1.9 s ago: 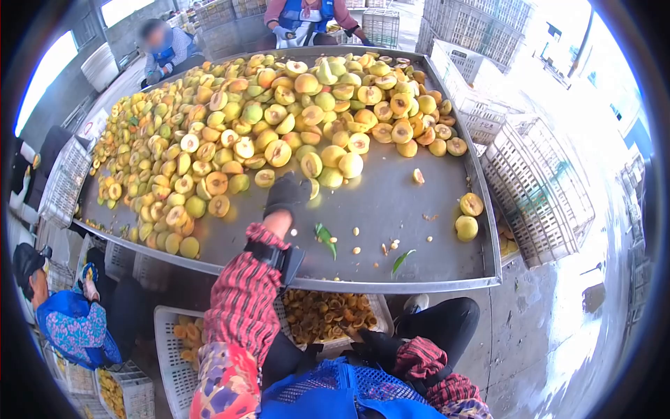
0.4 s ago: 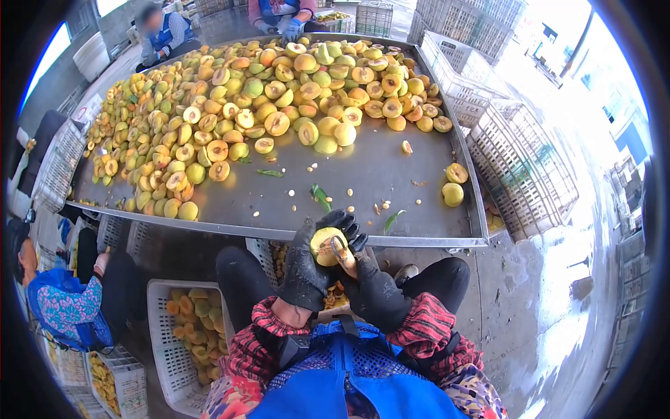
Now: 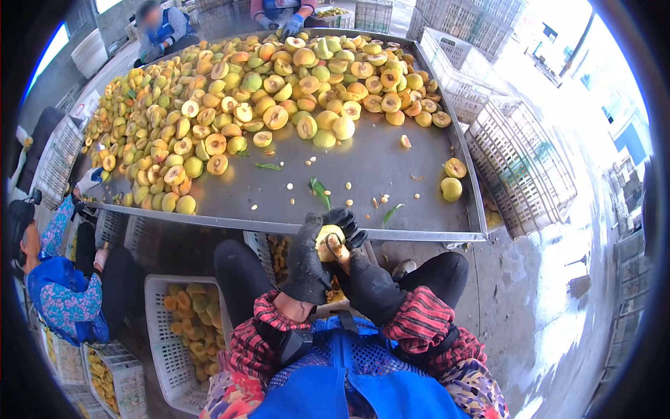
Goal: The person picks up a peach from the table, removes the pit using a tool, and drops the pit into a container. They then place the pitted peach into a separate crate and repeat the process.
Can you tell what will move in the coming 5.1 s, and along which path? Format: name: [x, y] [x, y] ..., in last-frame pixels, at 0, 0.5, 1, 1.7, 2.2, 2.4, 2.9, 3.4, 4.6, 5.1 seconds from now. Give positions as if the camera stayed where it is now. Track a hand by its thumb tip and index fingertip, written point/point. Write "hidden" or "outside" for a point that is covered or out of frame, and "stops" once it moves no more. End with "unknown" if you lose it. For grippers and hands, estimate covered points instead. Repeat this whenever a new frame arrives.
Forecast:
wooden-handled pitting knife: [339, 252] [328, 259] [325, 266] [332, 280] [350, 280] [347, 284] [351, 277] [355, 269] [373, 238] [363, 240]
small yellow peach half: [329, 241] [324, 240] [321, 246] [315, 242] [263, 260] [195, 284] hidden hidden hidden hidden
small yellow peach half: [263, 138] [263, 138] [263, 138] [263, 138] [263, 138] [263, 138] [265, 138] [282, 157] [343, 244] [352, 242]
left hand: [319, 220]/[339, 215] [325, 228]/[333, 224] [319, 244]/[319, 231] [299, 221]/[326, 218] [255, 250]/[250, 240] [193, 255]/[189, 257] [265, 133]/[257, 134] [279, 145]/[296, 138] [357, 246]/[357, 221] [349, 265]/[351, 237]
right hand: [338, 275]/[331, 240] [328, 282]/[331, 267] [323, 291]/[323, 287] [338, 300]/[327, 296] [347, 294]/[350, 295] [346, 297]/[349, 297] [343, 288]/[348, 290] [351, 282]/[352, 283] [359, 258]/[360, 245] [356, 251]/[359, 243]

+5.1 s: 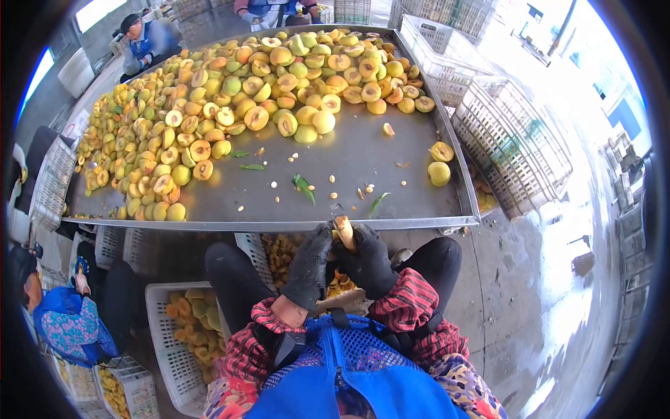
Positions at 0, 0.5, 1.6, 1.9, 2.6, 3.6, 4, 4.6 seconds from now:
wooden-handled pitting knife: [344, 231] [341, 252] [323, 261] [321, 267] [321, 265] [320, 272] [317, 268] [312, 269]
small yellow peach half: [334, 235] [315, 244] [318, 248] [315, 254] [312, 254] [311, 259] [309, 254] [303, 251]
left hand: [333, 258]/[331, 229] [302, 226]/[325, 218] [313, 246]/[318, 237] [314, 251]/[317, 239] [309, 239]/[322, 237] [323, 256]/[323, 245] [309, 245]/[315, 241] [310, 243]/[318, 240]
right hand: [338, 244]/[341, 235] [336, 275]/[339, 267] [324, 280]/[332, 266] [323, 284]/[327, 269] [324, 282]/[326, 264] [325, 296]/[327, 282] [319, 293]/[320, 281] [312, 292]/[314, 284]

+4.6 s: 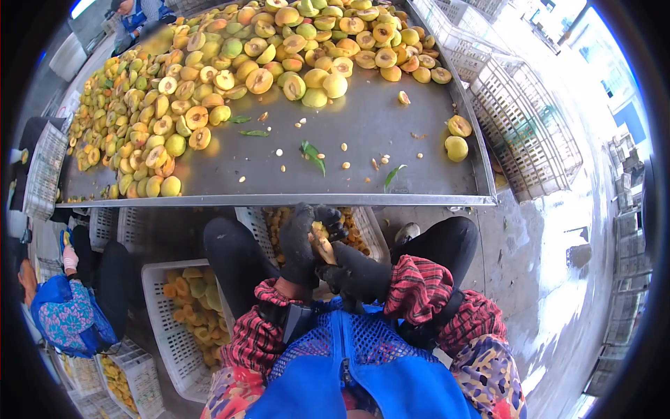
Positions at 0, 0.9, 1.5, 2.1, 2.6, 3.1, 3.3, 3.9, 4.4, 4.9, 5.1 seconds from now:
wooden-handled pitting knife: [326, 249] [330, 260] [331, 264] [329, 266] [323, 260] [327, 256] [328, 258] [343, 252] hidden hidden hidden
small yellow peach half: [318, 230] [326, 243] [328, 248] [326, 248] [318, 237] [326, 235] [325, 237] [271, 235] hidden hidden hidden
left hand: [325, 221]/[334, 217] [341, 247]/[341, 237] [326, 230]/[339, 239] [319, 226]/[337, 232] [301, 221]/[325, 216] [311, 224]/[327, 225] [317, 229]/[327, 229] [245, 212]/[280, 199] [182, 265]/[175, 252] [297, 79]/[304, 63] [296, 89]/[296, 78]
right hand: [325, 275]/[327, 265] [333, 284]/[330, 278] [331, 285]/[330, 281] [327, 290]/[327, 284] [320, 282]/[317, 279] [327, 275]/[322, 279] [326, 277]/[321, 279] [340, 273]/[337, 271] [345, 283]/[349, 275] [349, 273]/[351, 264] [346, 272]/[349, 264]

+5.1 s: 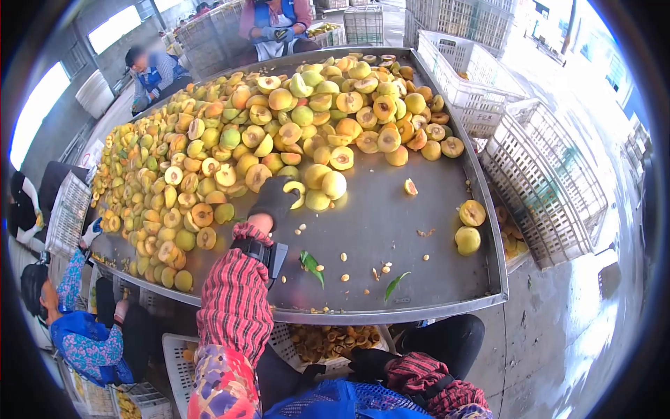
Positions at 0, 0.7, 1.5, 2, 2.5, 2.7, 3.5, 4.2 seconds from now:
wooden-handled pitting knife: hidden [357, 345] [377, 333] [370, 346] [355, 350] [337, 366] [330, 357] [323, 356]
yellow-green peach half: [294, 194] [320, 263] [348, 338] [340, 346] [312, 350] [313, 346] [323, 341] [313, 347]
green peach leaf: [311, 267] [319, 277] [322, 295] stops
left hand: [292, 193]/[291, 179] [336, 236]/[322, 232] [337, 336]/[349, 317] [340, 353]/[346, 331] [300, 345]/[326, 328] [290, 330]/[320, 322] [314, 338]/[325, 328] [320, 348]/[318, 340]
right hand: [348, 369]/[352, 360] [354, 364]/[355, 356] [363, 357]/[356, 338] [354, 365]/[354, 346] [348, 368]/[348, 348] [337, 387]/[345, 372] [335, 379]/[340, 364] [322, 377]/[333, 367]

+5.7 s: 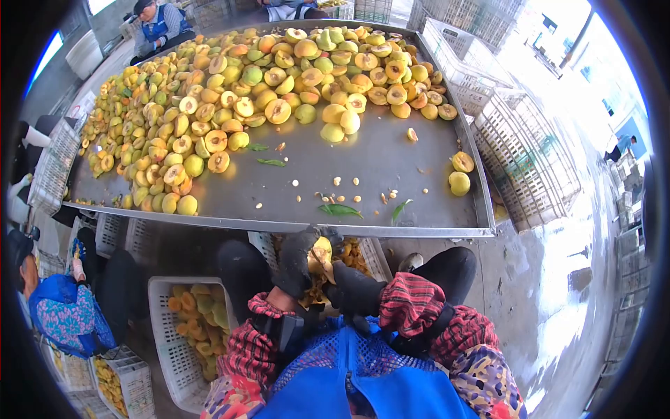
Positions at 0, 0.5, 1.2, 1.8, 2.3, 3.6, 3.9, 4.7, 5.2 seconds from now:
wooden-handled pitting knife: [326, 267] [325, 263] [323, 269] [320, 269] [310, 273] [307, 270] [309, 262] hidden hidden
yellow-green peach half: [319, 255] [316, 253] [316, 258] [311, 253] [303, 253] [303, 247] [298, 242] hidden hidden
left hand: [325, 247]/[323, 236] [327, 249]/[325, 233] [326, 259]/[320, 241] [315, 250]/[306, 233] [302, 255]/[293, 237] [299, 241]/[294, 230] [275, 231]/[291, 223] [182, 266]/[175, 258] [341, 121]/[347, 100]
right hand: [328, 288]/[333, 278] [327, 288]/[331, 279] [329, 291]/[334, 282] [323, 293]/[327, 286] [305, 295]/[308, 294] [306, 292]/[308, 289] [312, 284]/[322, 272] [354, 296]/[356, 302] [352, 286]/[351, 289]

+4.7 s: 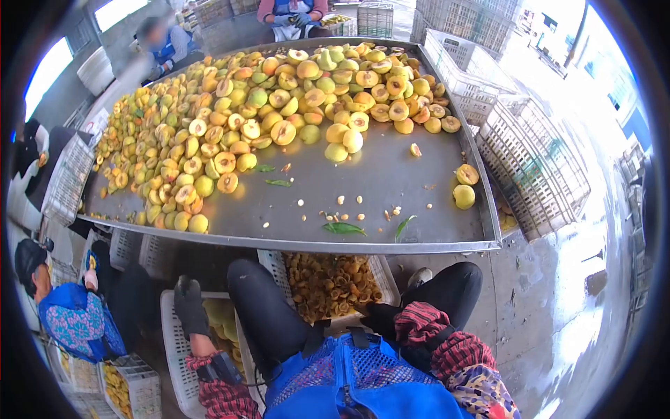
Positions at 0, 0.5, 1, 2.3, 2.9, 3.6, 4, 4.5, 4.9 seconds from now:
wooden-handled pitting knife: hidden hidden [359, 289] [370, 268] [359, 268] [346, 268] [340, 267] [339, 265] [367, 239]
large orange-yellow peach half: [337, 133] [342, 133] [321, 164] [341, 250] [339, 258] [333, 257] [327, 256] stops
pale green peach half: [336, 152] [338, 153] [348, 169] stops
pale yellow peach half: [353, 140] [352, 141] [380, 140] stops
left hand: [192, 281]/[186, 273] [343, 140]/[348, 119] [311, 143]/[335, 144] [325, 233]/[349, 219] [317, 238]/[345, 223] [317, 236]/[339, 225] [312, 240]/[328, 229] [298, 240]/[316, 221] [300, 244]/[316, 223]
right hand: [360, 311]/[362, 318] [357, 302]/[357, 305] [362, 303]/[357, 297] [368, 289]/[370, 280] [353, 285]/[358, 275] [349, 292]/[354, 278] [336, 290]/[345, 279] [340, 284]/[348, 273] [350, 264]/[353, 247]

